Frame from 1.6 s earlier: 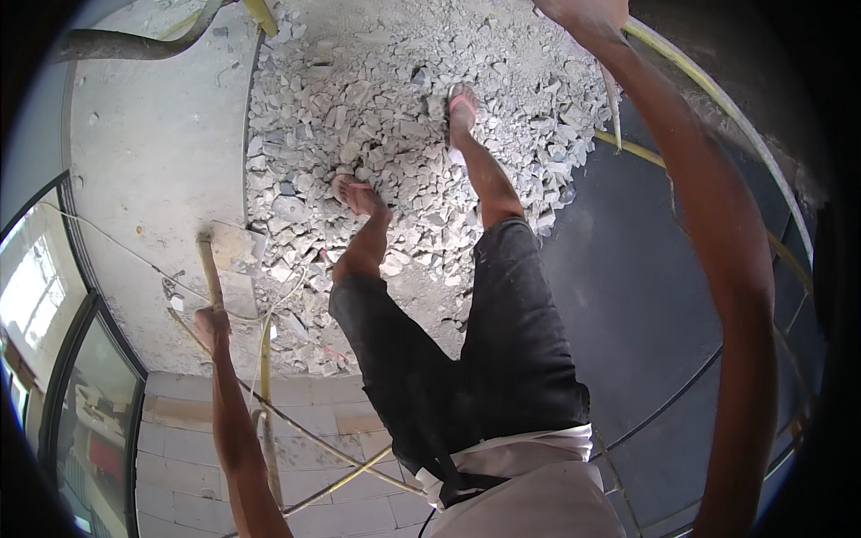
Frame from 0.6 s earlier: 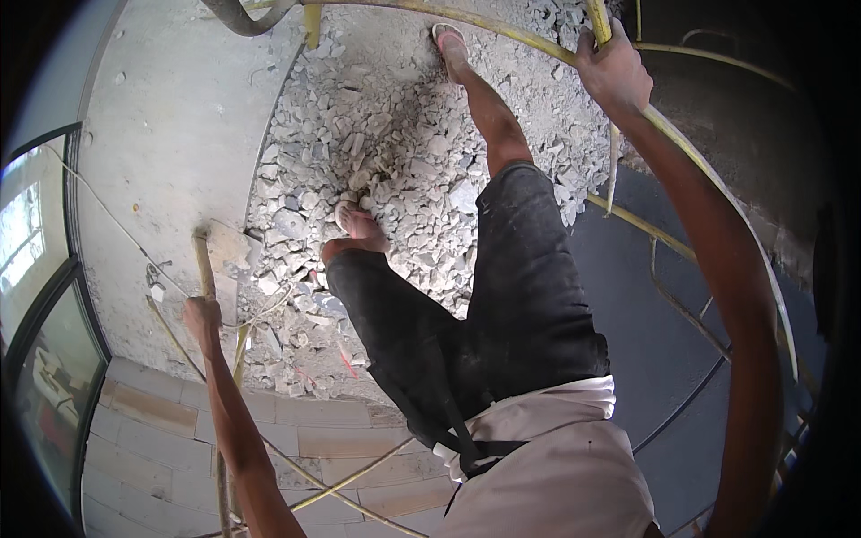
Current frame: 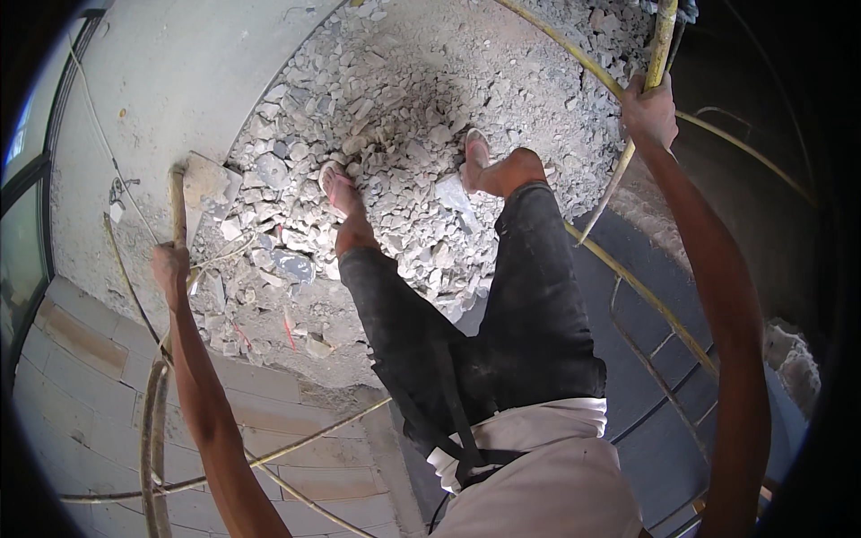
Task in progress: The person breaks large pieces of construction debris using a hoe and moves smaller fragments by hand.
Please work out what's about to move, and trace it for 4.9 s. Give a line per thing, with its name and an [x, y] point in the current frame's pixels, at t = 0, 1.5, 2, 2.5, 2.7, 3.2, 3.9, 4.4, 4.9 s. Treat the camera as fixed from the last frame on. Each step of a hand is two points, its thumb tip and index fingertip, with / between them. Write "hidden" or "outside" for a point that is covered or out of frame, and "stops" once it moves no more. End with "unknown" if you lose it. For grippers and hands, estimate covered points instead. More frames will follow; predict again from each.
wooden-handled hoe: [179, 210] [210, 236] [207, 241] [259, 259] [338, 285] [508, 288] [547, 212] [561, 212] [548, 247]
left hand: [177, 242]/[176, 250] [212, 268]/[215, 280] [204, 266]/[215, 269] [263, 259]/[261, 262] [354, 343]/[348, 338] [485, 358]/[486, 342] [517, 266]/[517, 249] [536, 250]/[534, 242] [513, 300]/[511, 290]
right hand: [632, 71]/[646, 82] [624, 69]/[655, 65] unknown

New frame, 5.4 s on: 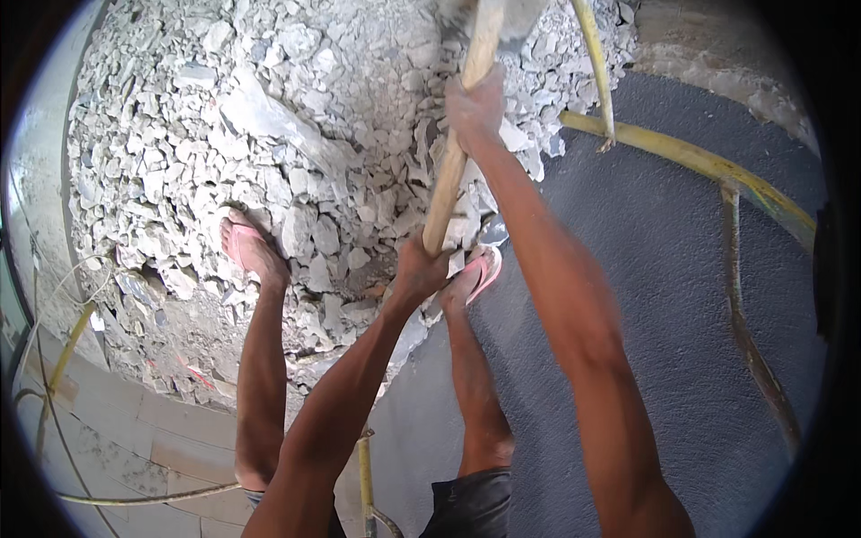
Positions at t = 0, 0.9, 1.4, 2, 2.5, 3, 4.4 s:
wooden-handled hoe: [468, 101] [482, 244] [468, 239] [316, 105] [295, 60] [315, 56] [298, 73]
left hand: [441, 256]/[435, 238] [417, 408]/[411, 395] [428, 404]/[426, 388] [242, 303]/[215, 254] [187, 168]/[163, 127] [211, 160]/[185, 111] [221, 160]/[193, 122]
right hand: [453, 80]/[481, 72] [451, 270]/[476, 252] [447, 251]/[474, 233] [501, 152]/[525, 134] [492, 202]/[512, 192] [416, 187]/[423, 149] [438, 207]/[446, 192]

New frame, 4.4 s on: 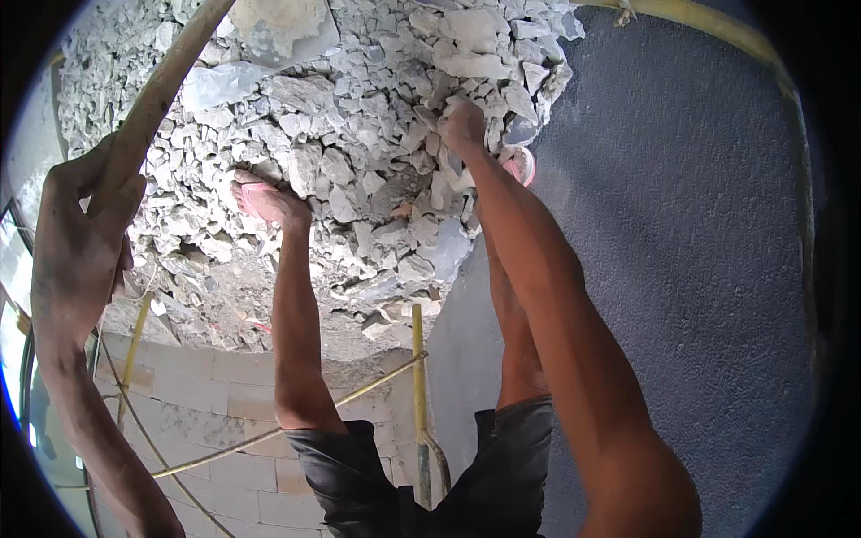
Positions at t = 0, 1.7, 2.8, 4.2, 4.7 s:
wooden-handled hoe: [175, 70] [139, 101] [142, 96] [163, 67] [134, 85]
left hand: [134, 183]/[114, 160] [90, 223]/[87, 189] [133, 239]/[128, 195] [158, 187]/[152, 173] [112, 218]/[110, 182]
right hand: [441, 116]/[447, 99] [283, 178]/[332, 138] [288, 138]/[306, 99] [328, 212]/[338, 193] [252, 214]/[263, 196]

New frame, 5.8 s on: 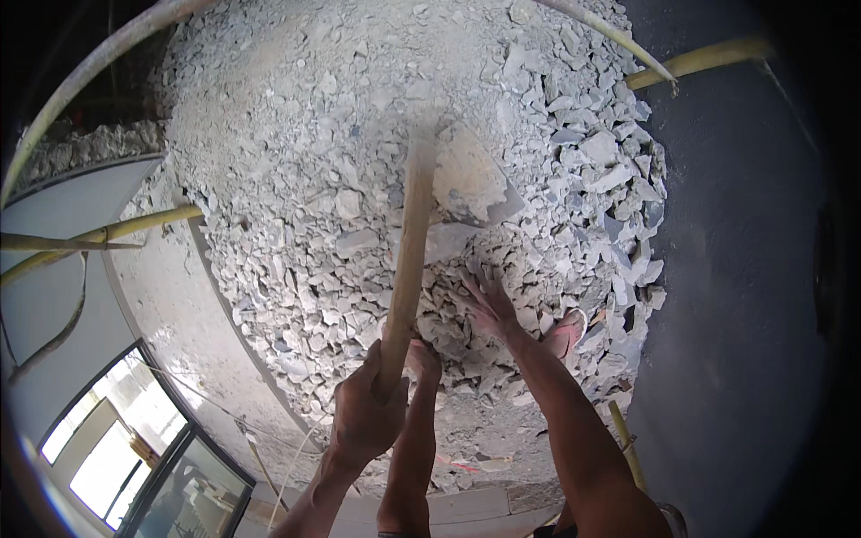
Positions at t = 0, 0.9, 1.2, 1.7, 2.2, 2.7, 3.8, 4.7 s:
wooden-handled hoe: [416, 222] [490, 229] [514, 231] [683, 286] [684, 15] outside outside outside
left hand: [404, 382]/[382, 345] [486, 386]/[461, 359] [505, 408]/[484, 372] [522, 489]/[536, 440] [700, 148]/[665, 114] [659, 20]/[640, 20] [669, 22]/[654, 26] [683, 53]/[668, 60]
right hand: [472, 312]/[461, 288] [493, 323]/[496, 303] [512, 244]/[499, 248] [641, 301]/[643, 308] outside outside outside outside

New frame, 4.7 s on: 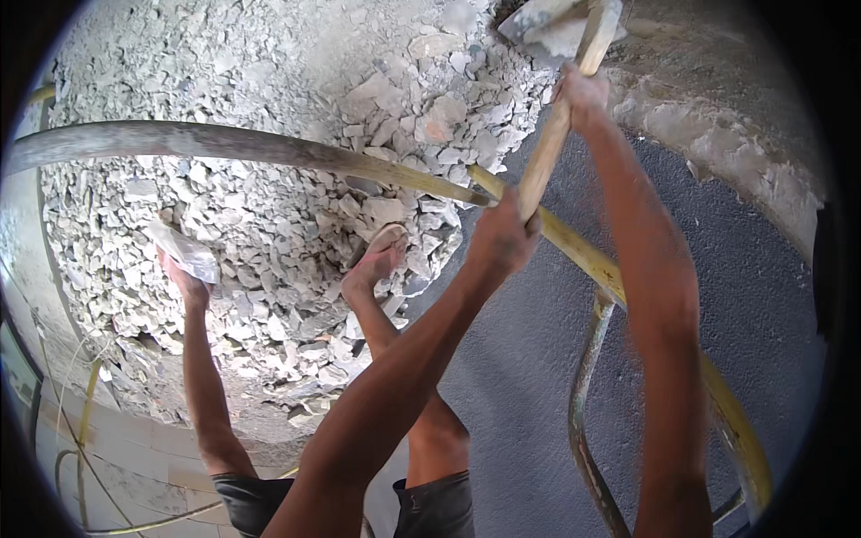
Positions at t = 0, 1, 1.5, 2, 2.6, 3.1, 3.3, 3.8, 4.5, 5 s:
wooden-handled hoe: [569, 101] [565, 106] [536, 147] [536, 40] [532, 156] [526, 175] [535, 201] [390, 464] [91, 143] [154, 92]
left hand: [540, 214]/[520, 204] [514, 246]/[491, 236] [499, 302]/[481, 290] [532, 158]/[502, 148] [503, 341]/[486, 327] [479, 333]/[461, 316] [440, 382]/[423, 359] [189, 508]/[180, 495] [37, 222]/[37, 196] [40, 179]/[42, 161]
right hand: [563, 66]/[568, 77] [549, 89]/[555, 93] [518, 134]/[521, 143] [521, 4]/[527, 17] [506, 139]/[515, 141] [500, 155]/[500, 164] [506, 184]/[508, 189] [283, 485]/[300, 464] [354, 213]/[388, 189] [405, 150]/[418, 97]

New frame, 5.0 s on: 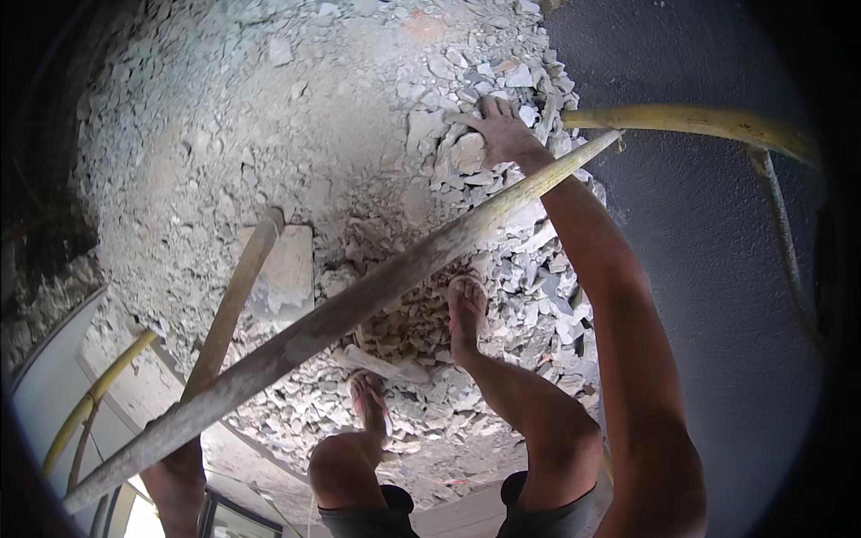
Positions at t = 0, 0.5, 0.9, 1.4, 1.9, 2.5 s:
wooden-handled hoe: [237, 296] [240, 277] [298, 274] [246, 277] [230, 286] [224, 293]
left hand: [189, 423]/[180, 410] [138, 389]/[131, 363] [209, 261]/[210, 231] [151, 318]/[144, 291] [134, 362]/[122, 337] [113, 374]/[105, 362]
right hand: [486, 159]/[451, 109] [471, 169]/[459, 138] [502, 255]/[533, 223] [594, 304]/[602, 304] [510, 120]/[519, 103] [510, 137]/[531, 122]

